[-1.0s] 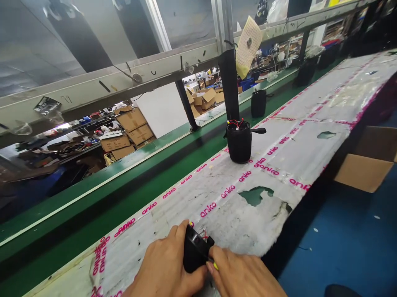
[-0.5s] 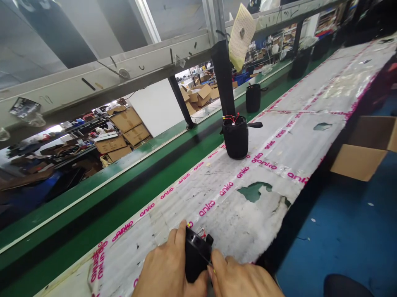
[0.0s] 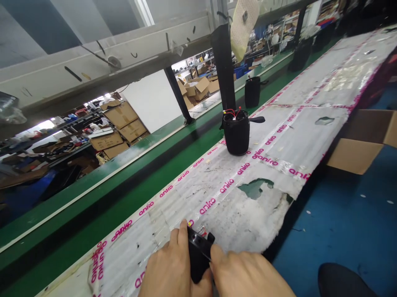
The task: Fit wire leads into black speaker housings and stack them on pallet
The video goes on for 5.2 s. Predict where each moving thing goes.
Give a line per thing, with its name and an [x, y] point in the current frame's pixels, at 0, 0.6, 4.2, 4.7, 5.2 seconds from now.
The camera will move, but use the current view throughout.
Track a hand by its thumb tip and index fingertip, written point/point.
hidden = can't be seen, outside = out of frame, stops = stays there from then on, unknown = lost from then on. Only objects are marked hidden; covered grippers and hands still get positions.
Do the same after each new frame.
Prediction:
small yellow-handled metal tool: [209, 259] [217, 260] hidden [204, 253] [210, 248]
left hand: [201, 265]/[185, 222] [193, 264]/[185, 222] [189, 273]/[188, 222] unknown
right hand: [225, 266]/[215, 264] [218, 254]/[218, 261] unknown

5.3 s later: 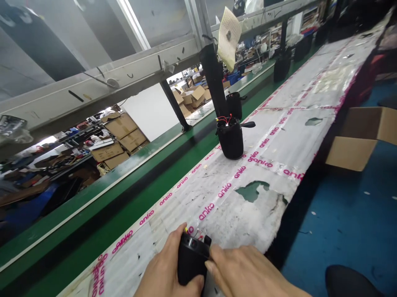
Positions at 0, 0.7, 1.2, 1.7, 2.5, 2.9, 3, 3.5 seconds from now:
small yellow-handled metal tool: [208, 258] [206, 261] [203, 261] [221, 258] [210, 257] [218, 267] [218, 268] [212, 265]
left hand: [190, 277]/[186, 225] [194, 280]/[188, 227] [197, 277]/[188, 227] [191, 276]/[185, 226] [192, 277]/[186, 227] [193, 271]/[185, 229] [194, 270]/[186, 229] [197, 276]/[187, 230]
right hand: [214, 259]/[217, 268] [215, 264]/[214, 272] [217, 268]/[215, 271] [220, 256]/[223, 262] [220, 260]/[220, 263] [220, 269]/[219, 271] [220, 268]/[219, 271] [223, 270]/[220, 276]

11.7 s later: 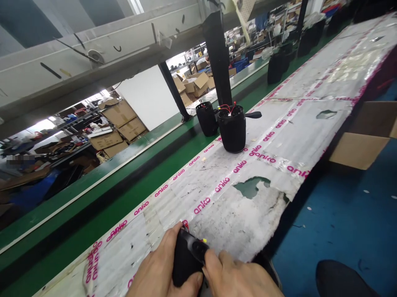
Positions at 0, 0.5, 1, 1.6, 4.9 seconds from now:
black speaker housing with wire leads: [187, 257] [188, 258] [189, 258] [188, 257] [198, 260]
left hand: [191, 273]/[185, 226] [189, 275]/[186, 224] [188, 274]/[187, 223] [189, 266]/[183, 221] [200, 273]/[186, 225]

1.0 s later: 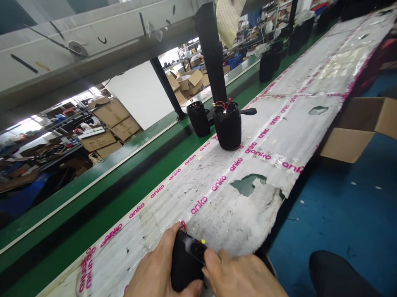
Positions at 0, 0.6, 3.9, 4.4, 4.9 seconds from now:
black speaker housing with wire leads: [187, 261] [186, 259] [197, 262] [195, 263] [187, 260]
small yellow-handled metal tool: hidden [228, 264] hidden [209, 264] [208, 256]
left hand: [187, 277]/[184, 224] [187, 269]/[180, 222] [199, 276]/[183, 226] [199, 277]/[183, 226] [191, 256]/[180, 225]

